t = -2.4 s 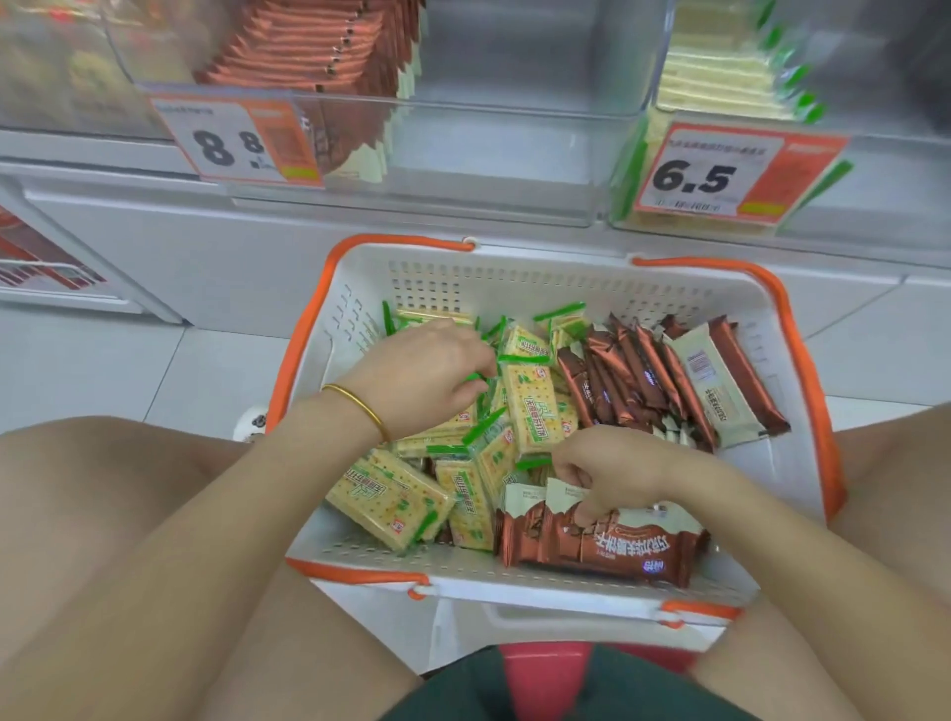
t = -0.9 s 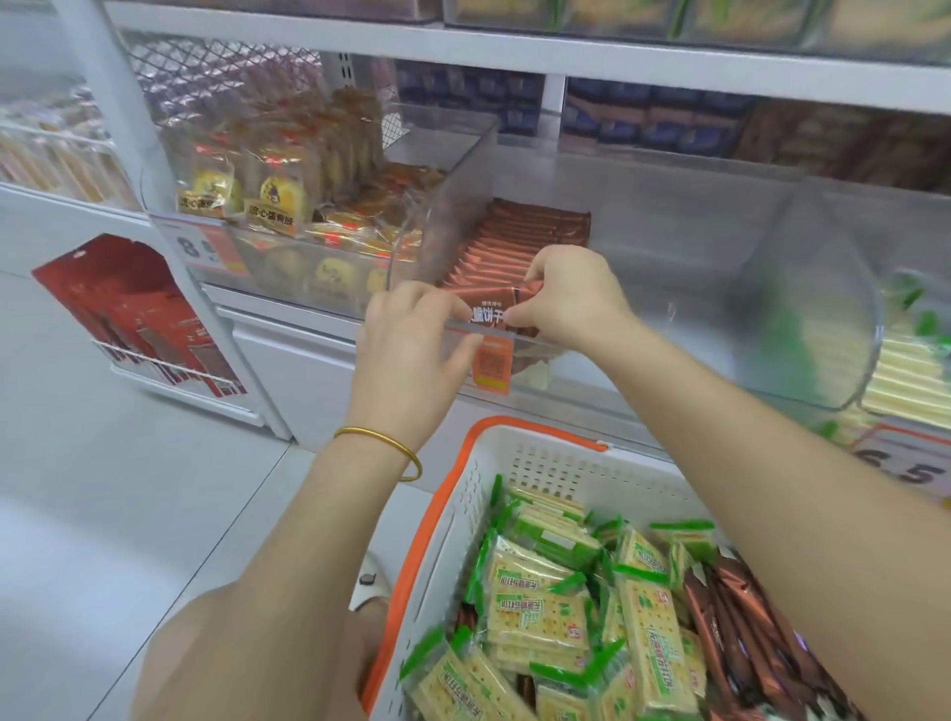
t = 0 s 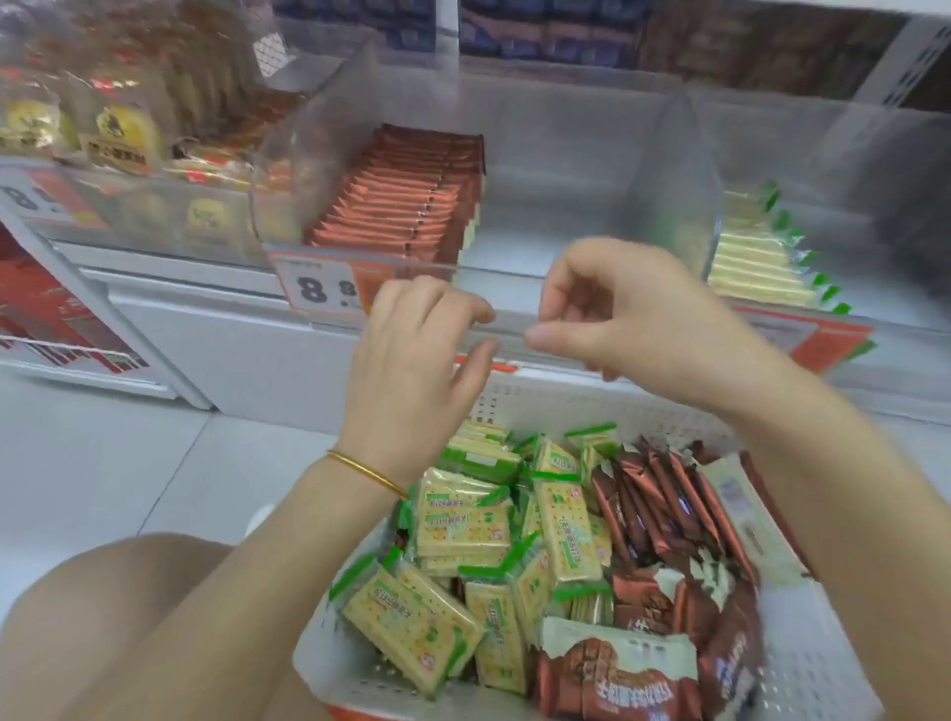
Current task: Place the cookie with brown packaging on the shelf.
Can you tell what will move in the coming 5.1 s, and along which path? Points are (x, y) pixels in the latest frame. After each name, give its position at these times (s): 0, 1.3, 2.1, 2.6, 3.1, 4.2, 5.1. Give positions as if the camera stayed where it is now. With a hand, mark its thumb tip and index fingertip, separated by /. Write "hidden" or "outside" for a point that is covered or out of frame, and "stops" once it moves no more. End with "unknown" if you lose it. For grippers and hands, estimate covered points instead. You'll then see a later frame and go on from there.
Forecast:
brown chocolate wafer packet: (617, 673) (584, 461) (386, 220) (404, 267) (395, 280) (395, 280) hidden
brown chocolate wafer packet: hidden (623, 689) (623, 689) (623, 689) (623, 689) (531, 353) (475, 223)
left hand: (486, 338)/(477, 318) (568, 479)/(564, 451) (317, 241)/(326, 192) (344, 273)/(373, 233) (569, 494)/(583, 485) (514, 378)/(510, 335) (392, 216)/(373, 260)
right hand: (515, 339)/(546, 324) (605, 447)/(600, 422) (403, 214)/(405, 184) (404, 222)/(426, 209) (613, 616)/(612, 610) (562, 328)/(565, 292) (503, 223)/(501, 194)

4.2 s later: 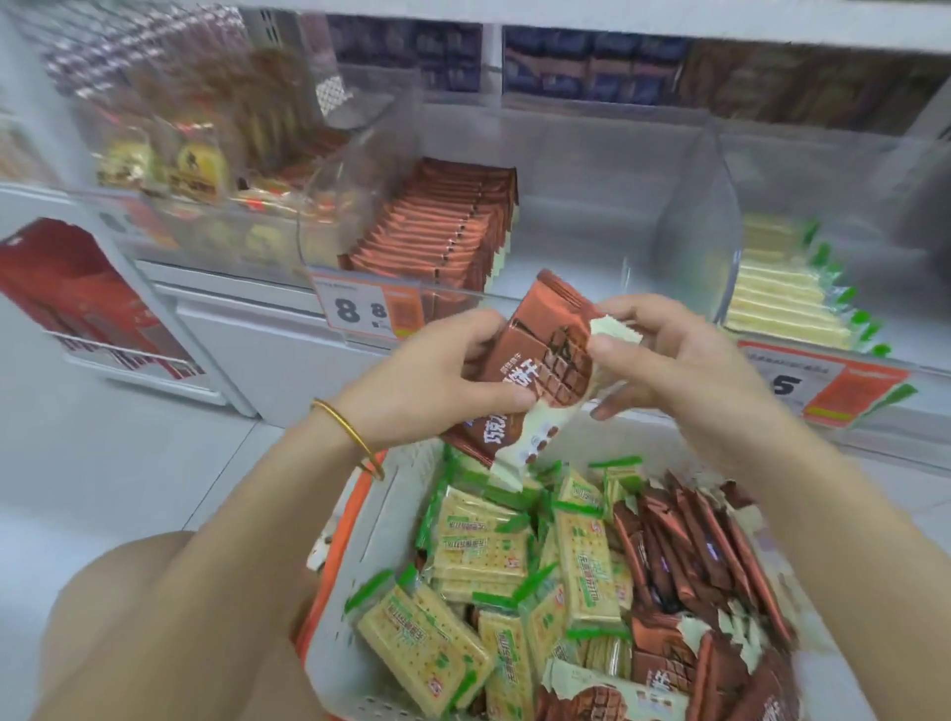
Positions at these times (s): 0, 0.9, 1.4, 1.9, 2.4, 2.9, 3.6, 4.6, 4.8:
brown chocolate wafer packet: (538, 378) (496, 251) (497, 296) (444, 305) (437, 311) (441, 308) (418, 308) stops
brown chocolate wafer packet: (612, 697) (612, 697) (612, 697) (612, 697) (612, 697) (612, 697) (612, 697) (615, 677) (627, 592)
left hand: (526, 401)/(525, 359) (422, 245)/(404, 284) (442, 227)/(402, 265) (405, 253)/(403, 266) (385, 271)/(391, 273) (435, 262)/(412, 294) (599, 450)/(585, 447) (588, 553)/(592, 545) (599, 526)/(593, 492)
right hand: (569, 354)/(577, 320) (526, 253)/(524, 226) (518, 280)/(516, 279) (443, 289)/(448, 288) (447, 309)/(461, 304) (466, 283)/(463, 279) (628, 484)/(615, 486) (622, 664)/(660, 643) (624, 583)/(622, 563)

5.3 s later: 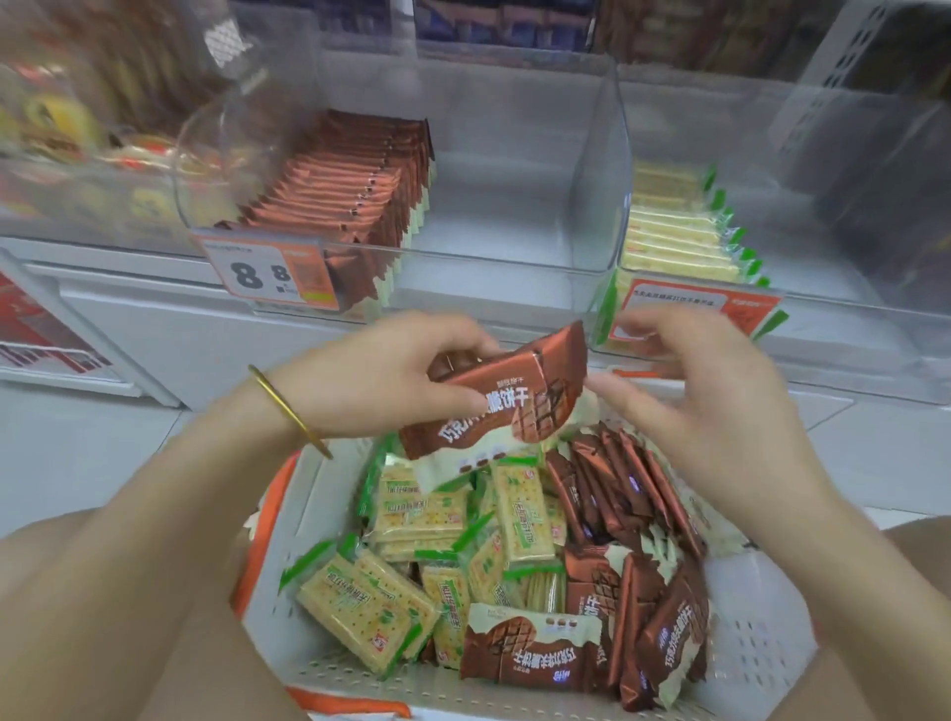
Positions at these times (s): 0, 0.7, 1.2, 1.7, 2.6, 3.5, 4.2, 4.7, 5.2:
brown chocolate wafer packet: (498, 407) (491, 161) (464, 151) (464, 152) (475, 158) stops
brown chocolate wafer packet: hidden hidden hidden hidden (666, 459) (554, 467) (484, 413) (470, 386) (494, 142)
left hand: (496, 409)/(513, 372) (406, 179)/(399, 174) (393, 186)/(387, 208) (389, 189)/(387, 213) (532, 423)/(515, 439) (546, 377)/(533, 357) (483, 393)/(485, 381) (457, 375)/(484, 327) (406, 213)/(412, 213)
right hand: (576, 372)/(602, 311) (506, 169)/(524, 149) (513, 147)/(511, 113) (503, 154)/(505, 110) (634, 458)/(665, 477) (565, 395)/(550, 394) (509, 452)/(476, 425) (557, 323)/(574, 271) (482, 155)/(505, 143)

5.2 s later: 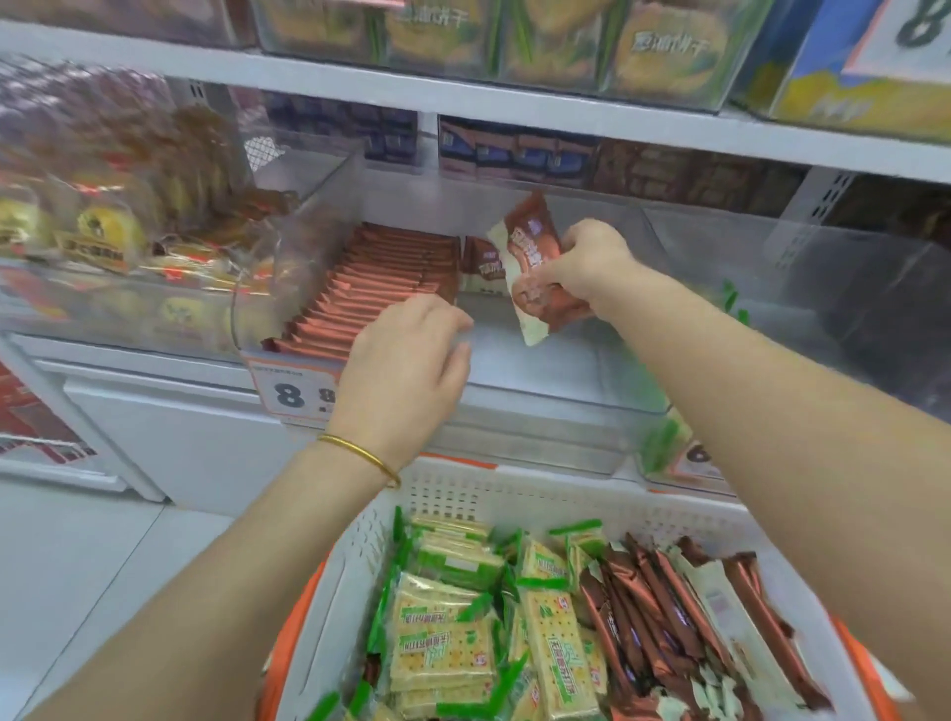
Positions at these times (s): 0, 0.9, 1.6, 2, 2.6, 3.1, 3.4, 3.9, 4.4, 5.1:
brown chocolate wafer packet: (538, 268) (502, 274) (495, 270) (495, 271) (515, 278) (515, 278) (515, 278) (515, 278) (515, 278) hidden
brown chocolate wafer packet: hidden hidden hidden hidden hidden (677, 602) (668, 595) (611, 588) (556, 552) (523, 276)
left hand: (463, 342)/(463, 336) (458, 350)/(454, 369) (456, 356)/(453, 372) (457, 355)/(454, 372) (566, 498)/(552, 500) (604, 590)/(581, 601) (591, 578)/(594, 569) (530, 550)/(570, 486) (531, 576)/(527, 525) (464, 295)/(454, 274)
right hand: (523, 277)/(545, 267) (502, 308)/(541, 252) (501, 299)/(522, 241) (509, 304)/(521, 243) (641, 505)/(642, 498) (639, 615)/(669, 592) (661, 587)/(672, 600) (607, 559)/(597, 509) (657, 447)/(606, 474) (501, 280)/(512, 273)

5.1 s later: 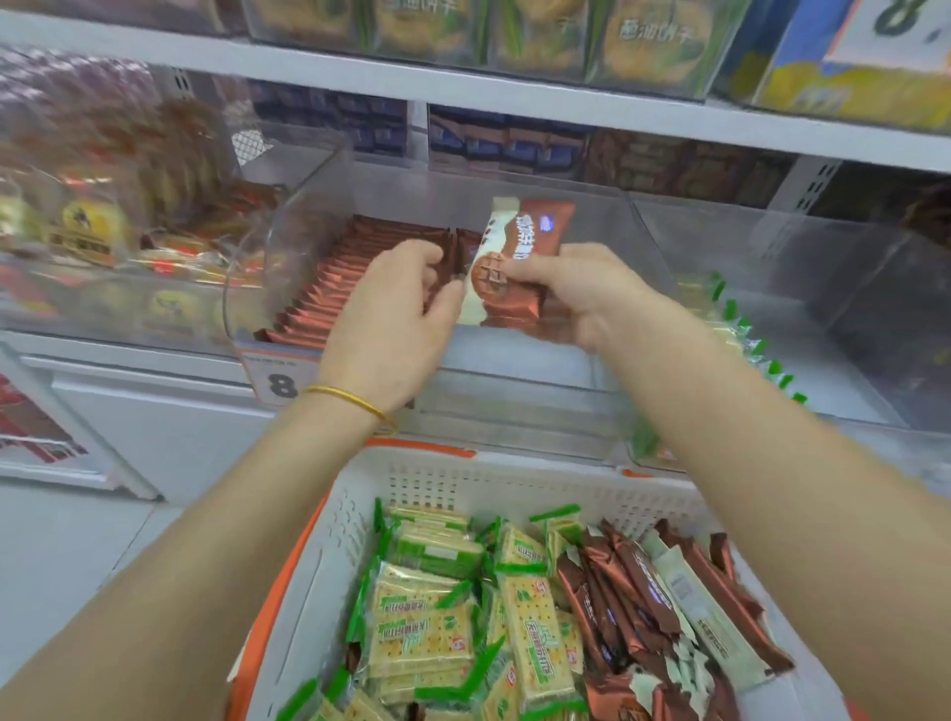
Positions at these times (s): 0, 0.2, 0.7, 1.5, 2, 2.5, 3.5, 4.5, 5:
brown chocolate wafer packet: (516, 265) (506, 280) (497, 270) (513, 278) (513, 278) (513, 278) (513, 278) hidden hidden
brown chocolate wafer packet: hidden hidden hidden hidden (646, 570) (597, 565) (523, 380) (497, 274) (511, 284)
left hand: (457, 284)/(446, 264) (434, 317)/(420, 332) (434, 316)/(424, 337) (581, 524)/(559, 532) (582, 533)/(576, 522) (538, 588)/(593, 503) (532, 395)/(541, 368) (446, 312)/(437, 321) (560, 469)/(563, 464)
right hand: (493, 270)/(504, 263) (515, 292)/(522, 275) (524, 270)/(525, 226) (631, 567)/(642, 573) (662, 591)/(646, 582) (623, 565)/(572, 552) (505, 390)/(505, 383) (507, 283)/(523, 227) (661, 538)/(660, 539)

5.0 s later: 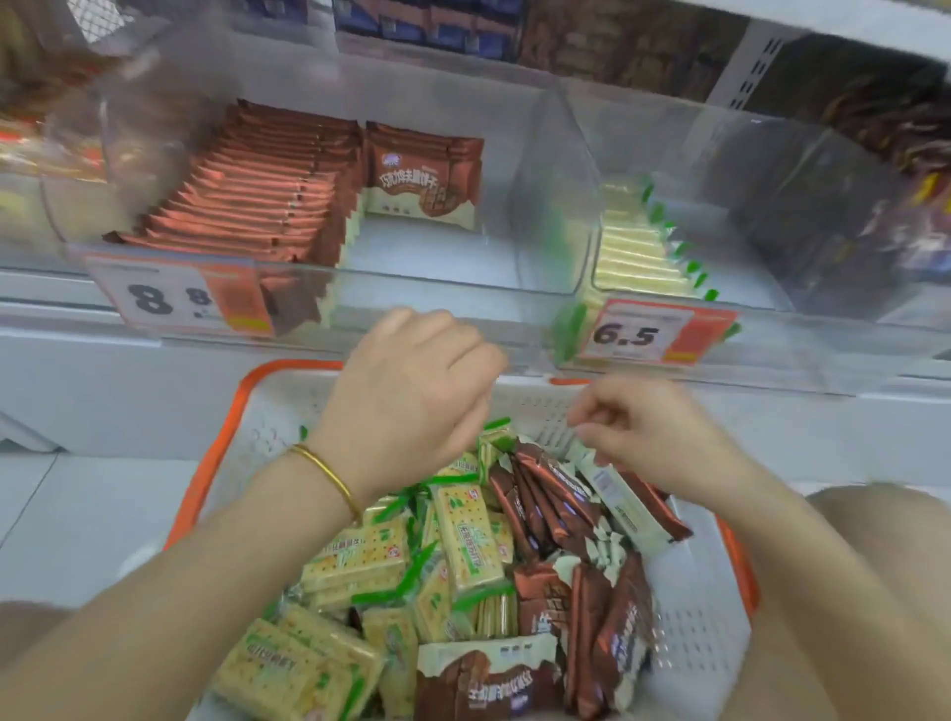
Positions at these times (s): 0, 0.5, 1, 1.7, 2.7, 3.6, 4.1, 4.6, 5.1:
brown chocolate wafer packet: hidden (544, 475) (517, 468) (432, 160) (420, 184) (420, 184) (420, 184) (420, 184) hidden
brown chocolate wafer packet: hidden hidden hidden hidden hidden (558, 485) (534, 475) (479, 375) (422, 252)
left hand: (473, 372)/(478, 368) (493, 436)/(496, 443) (512, 482)/(523, 439) (314, 230)/(302, 181) (395, 291)/(421, 271) (487, 465)/(494, 462) (465, 464)/(492, 383) (454, 370)/(471, 368) (399, 252)/(411, 247)
right hand: (578, 435)/(576, 435) (545, 474)/(556, 468) (548, 426)/(497, 472) (435, 182)/(456, 168) (427, 135)/(437, 99) (554, 500)/(563, 506) (548, 468)/(507, 460) (575, 311)/(553, 357) (407, 267)/(409, 266)

